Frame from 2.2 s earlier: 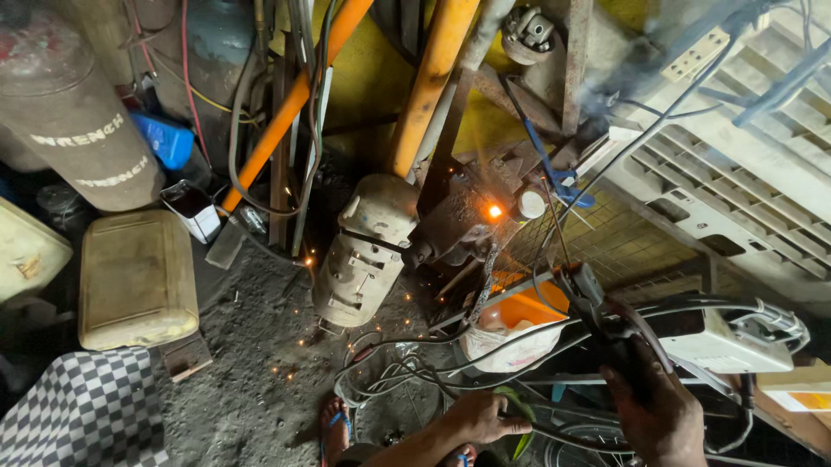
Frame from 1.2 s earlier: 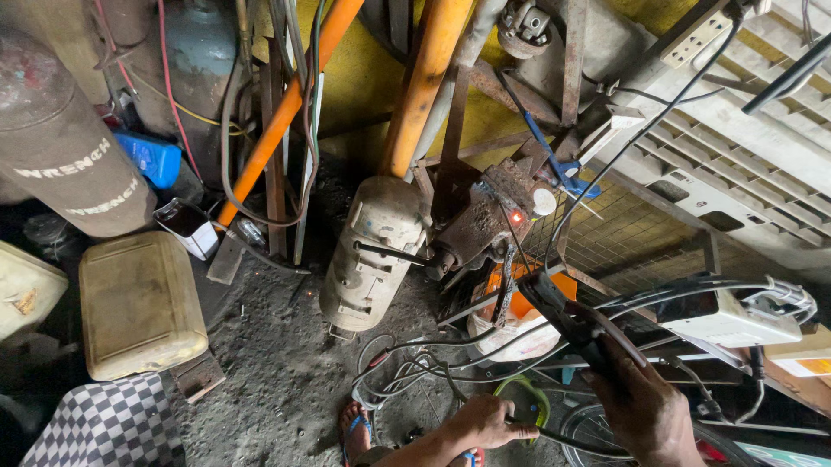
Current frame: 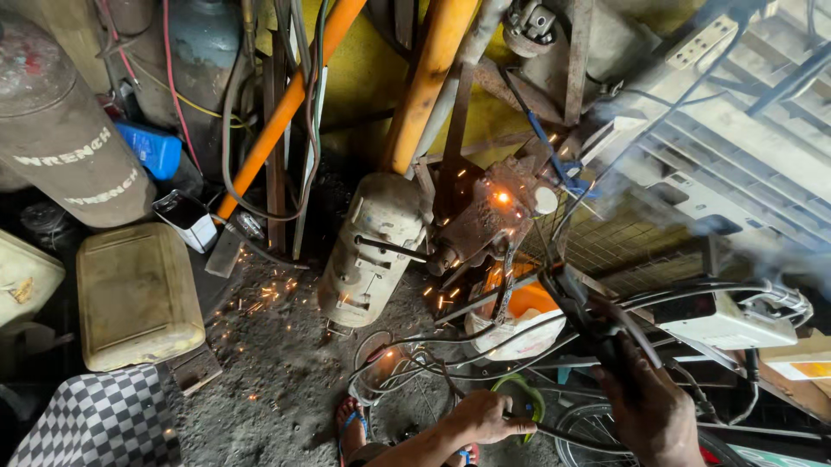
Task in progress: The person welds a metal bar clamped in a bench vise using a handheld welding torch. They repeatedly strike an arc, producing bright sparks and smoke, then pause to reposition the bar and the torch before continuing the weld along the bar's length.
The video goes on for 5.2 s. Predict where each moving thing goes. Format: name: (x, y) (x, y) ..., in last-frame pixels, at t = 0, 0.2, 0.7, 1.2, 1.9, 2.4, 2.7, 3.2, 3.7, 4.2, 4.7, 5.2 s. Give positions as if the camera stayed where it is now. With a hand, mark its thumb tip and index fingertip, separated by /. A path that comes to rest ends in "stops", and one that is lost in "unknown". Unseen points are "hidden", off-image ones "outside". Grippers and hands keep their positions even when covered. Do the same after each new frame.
black welding electrode holder: (587, 318) (576, 316) (572, 311) (581, 313) (581, 310) (600, 306) (578, 306) (572, 297) (579, 295) stops
right hand: (601, 377)/(622, 336) (593, 375)/(615, 334) (588, 367)/(612, 326) (594, 370)/(611, 329) (596, 370)/(602, 337) (608, 362)/(626, 324) (596, 365)/(612, 322) (591, 354)/(609, 310) (591, 347)/(606, 305) (596, 346)/(610, 303) (592, 344)/(608, 305) (597, 344)/(618, 304)

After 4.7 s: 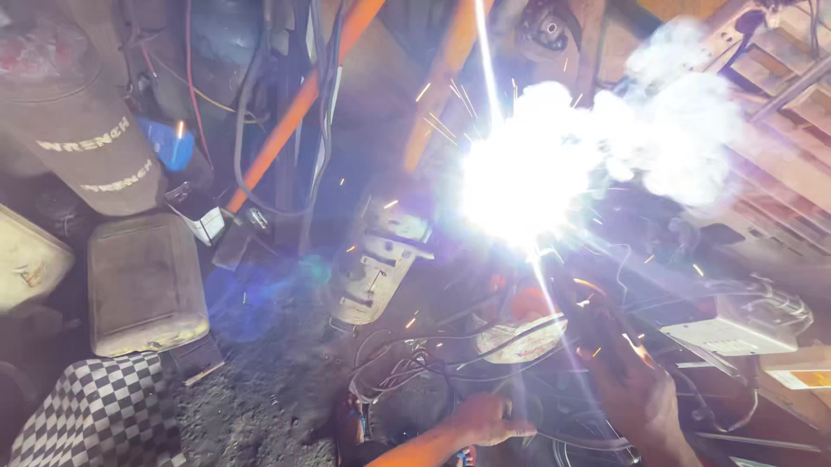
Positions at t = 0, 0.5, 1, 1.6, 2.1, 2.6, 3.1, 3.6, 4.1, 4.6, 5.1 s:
black welding electrode holder: (582, 304) (580, 304) (569, 306) (559, 298) (565, 294) (562, 292) (567, 291) (557, 289) (561, 285) (566, 285) (567, 300)
black welding cable: (556, 438) (554, 435) (556, 435) (556, 434) (550, 429) (547, 426) (546, 425) (551, 423) (555, 424) (557, 425) (562, 422)
left hand: (533, 433)/(502, 415) (532, 436)/(502, 423) (534, 435)/(505, 421) (535, 434)/(506, 424) (532, 429)/(504, 409) (527, 423)/(499, 412) (525, 424)/(495, 412) (529, 424)/(500, 413) (531, 423)/(503, 414) (535, 424)/(505, 409) (544, 422)/(532, 422)
right hand: (587, 357)/(604, 318) (591, 357)/(614, 318) (586, 362)/(604, 326) (578, 354)/(595, 312) (572, 349)/(590, 308) (568, 346)/(570, 312) (568, 338)/(583, 308) (571, 342)/(589, 304) (575, 337)/(591, 303) (583, 340)/(594, 311) (594, 353)/(604, 314)

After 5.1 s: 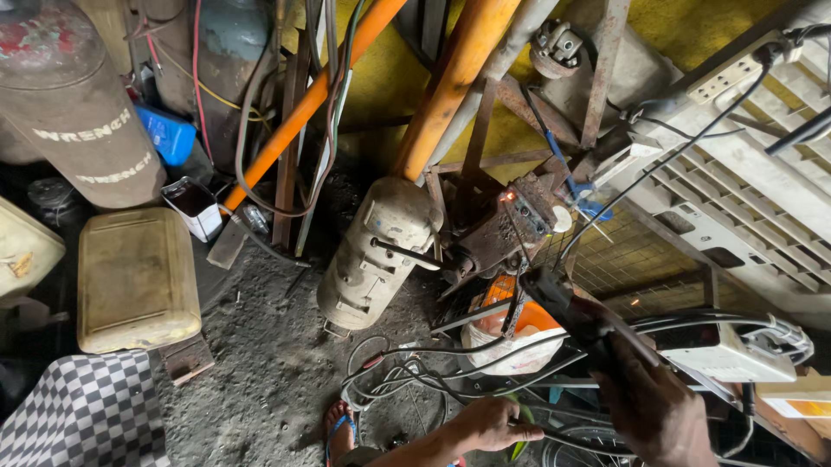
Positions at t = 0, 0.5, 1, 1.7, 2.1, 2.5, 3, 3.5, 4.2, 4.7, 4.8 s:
black welding electrode holder: (574, 317) (572, 305) (574, 302) (576, 303) (580, 304) (576, 298) (565, 299) (576, 301) (579, 304) (693, 321) (785, 345)
black welding cable: (560, 438) (563, 445) (563, 445) (551, 446) (551, 446) (554, 448) (557, 446) (554, 447) (544, 441) (523, 381) (514, 376)
left hand: (541, 438)/(529, 437) (546, 445)/(515, 443) (544, 445)/(512, 443) (539, 441)/(503, 433) (536, 441)/(507, 437) (538, 438)/(510, 427) (536, 437)/(513, 433) (534, 436)/(518, 427) (531, 430)/(501, 415) (529, 422)/(502, 415) (535, 432)/(512, 426)
right hand: (598, 372)/(611, 333) (596, 358)/(613, 316) (595, 355)/(611, 314) (588, 357)/(604, 311) (588, 356)/(604, 313) (593, 351)/(609, 314) (586, 355)/(602, 313) (586, 357)/(603, 311) (580, 352)/(598, 307) (680, 385)/(706, 358) (741, 416)/(782, 377)

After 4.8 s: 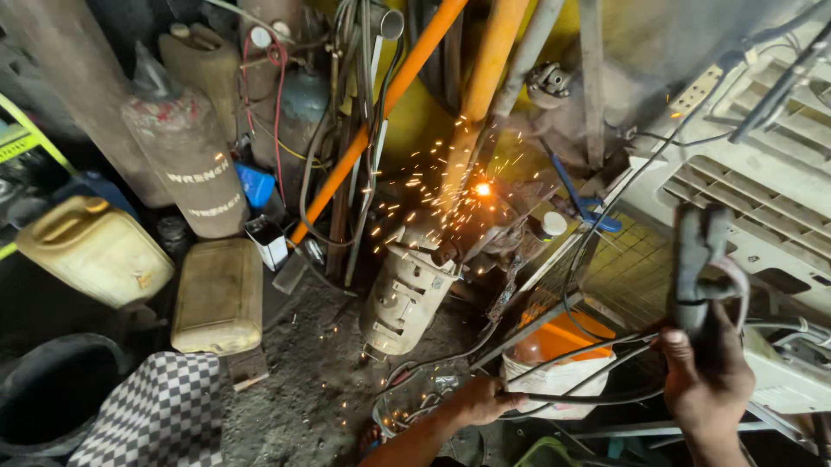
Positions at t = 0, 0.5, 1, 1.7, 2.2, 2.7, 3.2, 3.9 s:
black welding electrode holder: (697, 266) (764, 389) (615, 412) (567, 399) (546, 385) (516, 364) (497, 339) (500, 338)
black welding cable: (545, 398) (489, 404) (451, 395) stops
left hand: (527, 402)/(512, 405) (483, 438)/(470, 432) (392, 431)/(383, 441) (358, 384)/(351, 393) (420, 371)/(418, 368) (455, 356)/(488, 346) (448, 335)/(501, 340) (459, 339)/(508, 341)
right hand: (671, 332)/(706, 297) (728, 461)/(740, 421) outside/(634, 440) (574, 458)/(594, 435) (547, 435)/(569, 411) (495, 409)/(528, 398) (480, 378)/(513, 364) (486, 378)/(517, 367)

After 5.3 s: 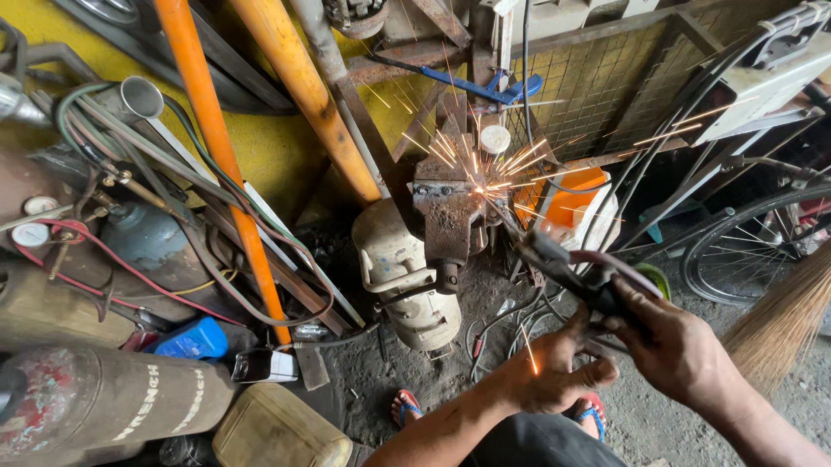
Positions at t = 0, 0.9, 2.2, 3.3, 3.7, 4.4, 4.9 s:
black welding electrode holder: (574, 275) (579, 266) (582, 265) (578, 259) (598, 234) (562, 250) (558, 247)
left hand: (605, 372)/(599, 289) (602, 359)/(596, 284) (606, 353)/(594, 315) (600, 348)/(573, 290) (604, 347)/(582, 270) (588, 344)/(581, 279) (588, 339)/(588, 269)
right hand: (616, 329)/(620, 282) (613, 324)/(607, 297) (614, 316)/(610, 274) (603, 307)/(614, 279) (623, 296)/(625, 259) (597, 300)/(603, 259) (597, 297)/(606, 257)

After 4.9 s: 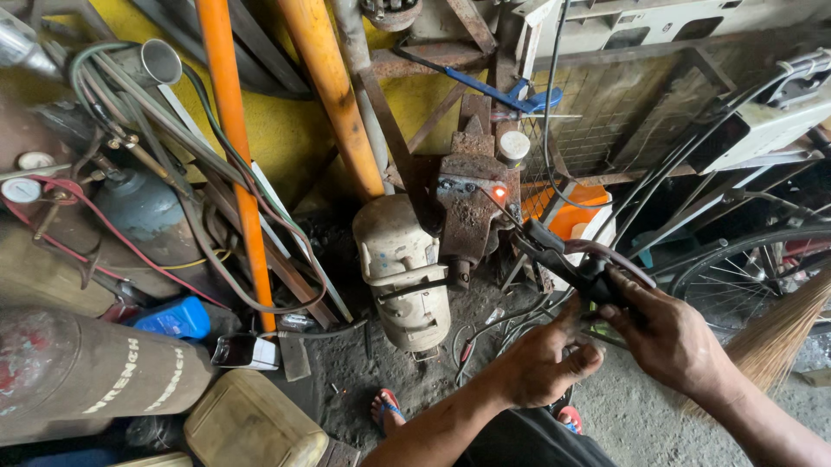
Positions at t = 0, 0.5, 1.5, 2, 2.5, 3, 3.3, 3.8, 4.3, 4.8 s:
black welding electrode holder: (566, 262) (569, 252) (579, 251) (573, 248) (579, 247) (569, 243) (568, 245) (569, 246) (580, 246) (581, 246)
left hand: (596, 353)/(597, 285) (592, 347)/(593, 277) (599, 327)/(586, 271) (594, 323)/(573, 275) (600, 324)/(574, 267) (596, 330)/(594, 259) (596, 329)/(594, 259) (593, 330)/(586, 265) (591, 323)/(579, 268) (592, 322)/(574, 269)
right hand: (601, 315)/(612, 276) (613, 298)/(616, 261) (613, 290)/(596, 250) (619, 293)/(608, 248) (640, 295)/(602, 263) (603, 290)/(609, 249) (602, 291)/(612, 250) (604, 293)/(604, 246) (633, 290)/(616, 263) (632, 290)/(620, 256)

